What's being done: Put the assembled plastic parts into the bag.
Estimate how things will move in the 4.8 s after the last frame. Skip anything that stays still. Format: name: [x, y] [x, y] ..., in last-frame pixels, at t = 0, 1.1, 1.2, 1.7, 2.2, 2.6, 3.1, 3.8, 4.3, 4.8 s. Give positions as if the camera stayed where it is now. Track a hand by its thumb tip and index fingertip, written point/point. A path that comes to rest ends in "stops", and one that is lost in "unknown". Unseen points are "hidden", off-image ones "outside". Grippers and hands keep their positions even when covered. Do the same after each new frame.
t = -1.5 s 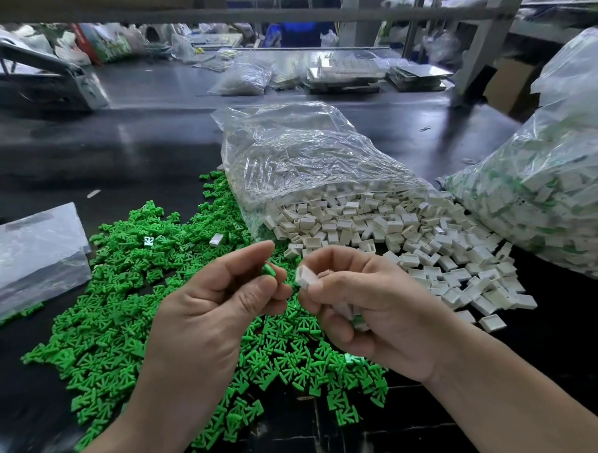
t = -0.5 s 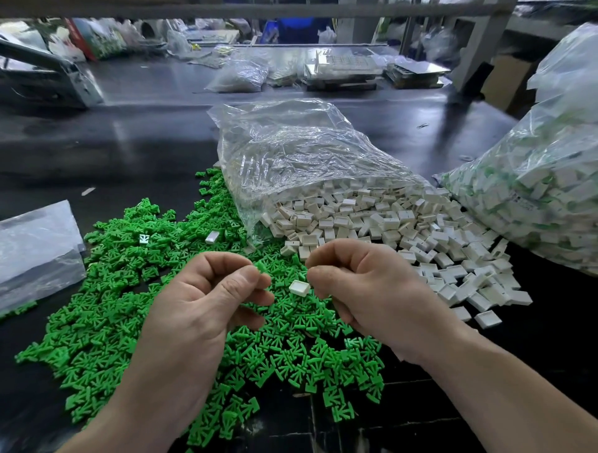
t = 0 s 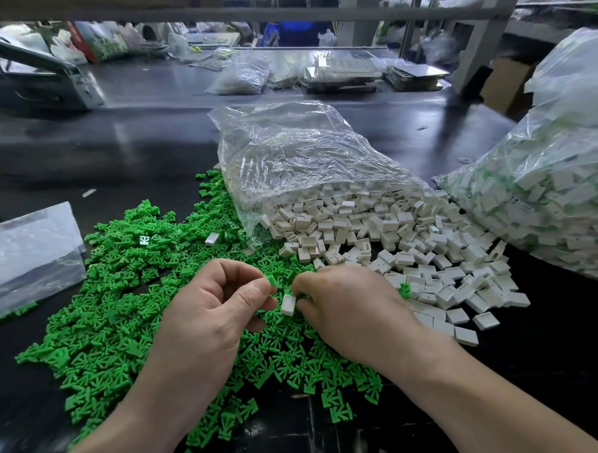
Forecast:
green plastic clip: [272, 281] [270, 276] [271, 276] [276, 281] [276, 289] [275, 303] [276, 295] [278, 283] hidden hidden
white plastic housing: [289, 305] [302, 282] [294, 290] [292, 282] [285, 288] [285, 304] [285, 296] [284, 285] hidden hidden
handful of assembled green-and-white parts: hidden [328, 280] [322, 287] [332, 281] [334, 326] [342, 337] [333, 339] [334, 327] [381, 267] hidden
left hand: [264, 291]/[270, 281] [263, 284]/[267, 277] [273, 289]/[273, 278] [271, 292]/[272, 282] [274, 286]/[294, 271] [276, 294]/[296, 292] [286, 305]/[296, 296] [276, 286]/[296, 271] [261, 286]/[270, 281] [288, 337]/[268, 306]
right hand: [303, 292]/[297, 295] [291, 290]/[304, 288] [283, 296]/[293, 292] [289, 285]/[279, 285] [288, 287]/[297, 311] [285, 304]/[298, 322] [282, 299]/[304, 327] [285, 284]/[303, 316] [364, 224]/[343, 227] [335, 265]/[332, 248]

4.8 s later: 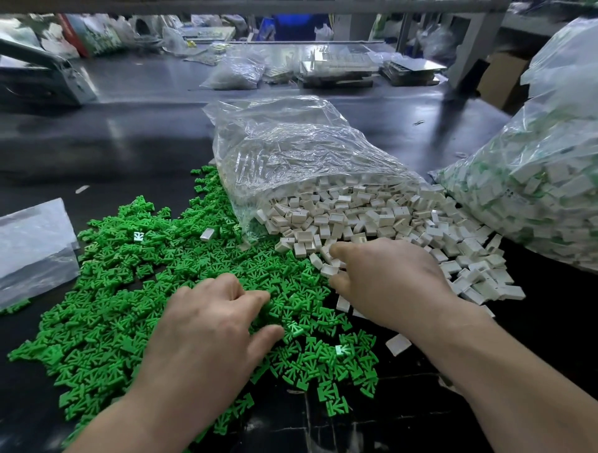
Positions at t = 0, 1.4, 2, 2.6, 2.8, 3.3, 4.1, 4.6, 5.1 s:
handful of assembled green-and-white parts: hidden [350, 285] [340, 309] [329, 318] hidden hidden hidden hidden [329, 318]
white plastic housing: hidden [318, 263] [297, 271] [283, 277] [281, 277] [283, 305] hidden hidden [289, 288]
left hand: [284, 332]/[264, 301] [270, 290]/[272, 277] [263, 280]/[265, 268] [261, 278]/[265, 274] [258, 283]/[271, 285] [271, 299]/[275, 317] [228, 255]/[304, 314] [219, 238]/[291, 268] [285, 307]/[281, 281]
right hand: [331, 259]/[328, 243] [310, 254]/[302, 254] [296, 288]/[285, 274] [279, 281]/[281, 293] [278, 280]/[276, 295] [277, 303]/[288, 323] [230, 357]/[217, 364] [231, 334]/[241, 360] [286, 293]/[286, 302]

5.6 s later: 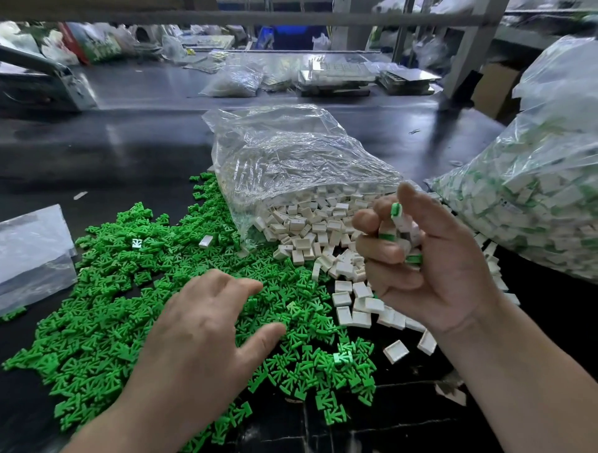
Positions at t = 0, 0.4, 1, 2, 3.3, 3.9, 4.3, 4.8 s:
handful of assembled green-and-white parts: [402, 238] hidden hidden hidden [349, 290] [343, 294] [330, 320] [329, 327]
green plastic clip: hidden hidden hidden hidden [284, 296] [270, 284] [278, 282] [274, 287]
white plastic housing: hidden hidden hidden hidden hidden [314, 269] [284, 294] [283, 292]
left hand: [283, 327]/[265, 285] [259, 335]/[255, 321] [260, 322]/[259, 315] [272, 302]/[274, 297] [281, 300]/[290, 289] [272, 293]/[271, 271] [285, 304]/[281, 280] [265, 296]/[283, 281]
right hand: [396, 195]/[382, 211] [368, 240]/[363, 237] [375, 276]/[370, 274] [340, 276]/[335, 256] [317, 262]/[322, 275] [311, 275]/[304, 261] [281, 294]/[272, 299] [283, 297]/[269, 289]

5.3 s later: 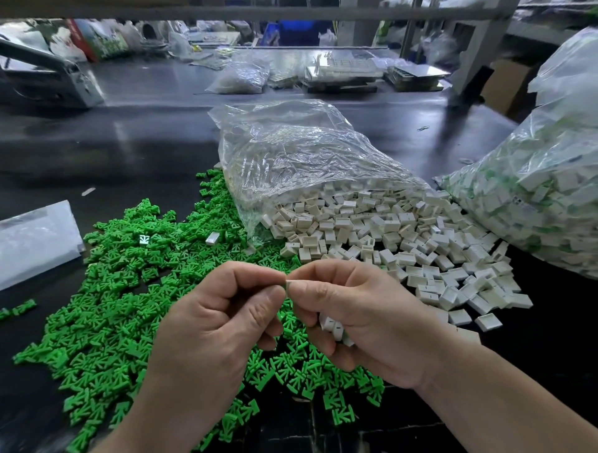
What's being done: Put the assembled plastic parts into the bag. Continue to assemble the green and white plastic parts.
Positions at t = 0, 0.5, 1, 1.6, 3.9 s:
green plastic clip: [284, 285] [283, 301] [282, 290] [281, 277] hidden
white plastic housing: [289, 285] [288, 301] [284, 295] [287, 280] hidden
left hand: [282, 302]/[290, 289] [285, 304]/[305, 282] [286, 300]/[303, 279] [288, 292]/[302, 259] [331, 354]/[299, 270]
right hand: [287, 290]/[280, 294] [289, 295]/[283, 311] [286, 289]/[286, 313] [282, 274]/[294, 312] [570, 244]/[499, 169]

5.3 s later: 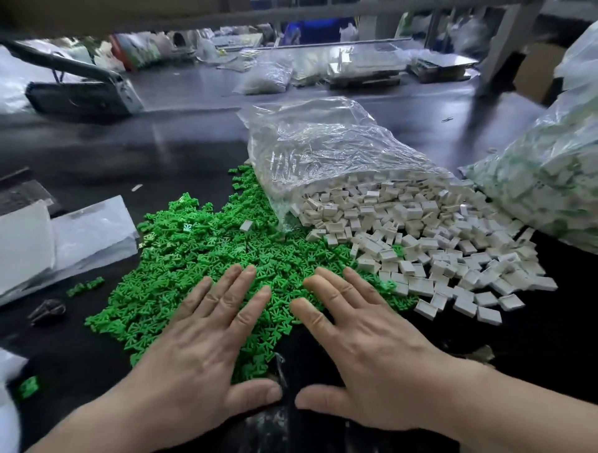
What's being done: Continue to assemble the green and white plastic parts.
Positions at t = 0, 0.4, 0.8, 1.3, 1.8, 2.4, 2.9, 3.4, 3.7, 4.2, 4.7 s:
pile of white plastic housings: [422, 234] [417, 220] [417, 207] stops
green plastic clip: hidden hidden hidden hidden hidden [341, 245] [339, 243] [324, 233] [318, 229] [313, 227] [318, 236]
white plastic housing: hidden hidden hidden hidden hidden [366, 226] [356, 232] [366, 221] [358, 225] [340, 232] [325, 236]
assembled green-and-white part: hidden hidden hidden hidden hidden [387, 247] [378, 243] [381, 243] [378, 245] [371, 253] hidden
left hand: [281, 380]/[262, 290] [307, 284]/[270, 221] [318, 272]/[303, 250] [310, 253]/[316, 236] [315, 253]/[319, 235] [340, 254]/[346, 242] [339, 249]/[346, 243] [324, 240]/[330, 230] [319, 241]/[324, 228] [315, 240]/[315, 229] [316, 240]/[323, 231]
right hand: [287, 395]/[287, 285] [343, 252]/[372, 206] [333, 248]/[348, 231] [333, 243]/[343, 236] [358, 232]/[352, 229] [384, 196]/[375, 205] [355, 233]/[356, 213] [360, 212]/[357, 211] [348, 222]/[339, 211] [339, 225]/[334, 236] [326, 232]/[327, 247]

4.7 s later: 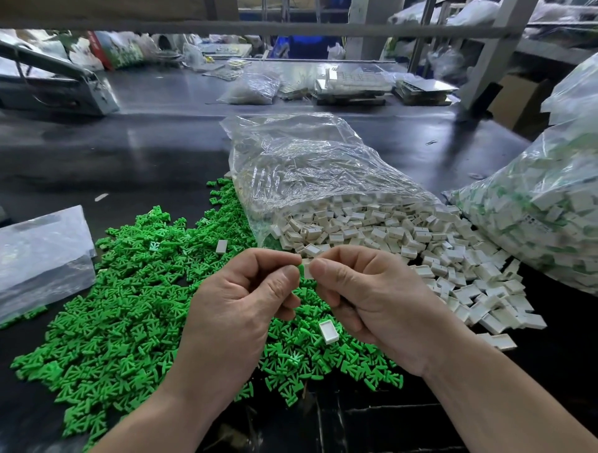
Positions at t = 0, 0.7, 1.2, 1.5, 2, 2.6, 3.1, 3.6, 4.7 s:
green plastic clip: [301, 271] [294, 282] [297, 277] [299, 275] [301, 271] [322, 280] [327, 288] [321, 299] [277, 252]
white plastic housing: [308, 271] [302, 281] [306, 279] [308, 278] [311, 276] [330, 291] [333, 298] [329, 302] [318, 272]
assembled green-and-white part: hidden hidden hidden hidden [346, 309] [341, 314] [355, 292] [349, 291] [341, 296]
left hand: [298, 276]/[307, 265] [298, 270]/[321, 264] [310, 282]/[316, 269] [305, 274]/[312, 267] [297, 280]/[302, 268] [309, 286]/[306, 279] [333, 317]/[324, 252] [329, 307]/[332, 282] [266, 256]/[277, 251]
right hand: [310, 266]/[310, 282] [305, 271]/[304, 289] [303, 271]/[288, 289] [300, 268]/[281, 283] [309, 264]/[318, 294] [309, 256]/[315, 289] [318, 282]/[279, 256] [323, 278]/[291, 250] [312, 257]/[305, 267]

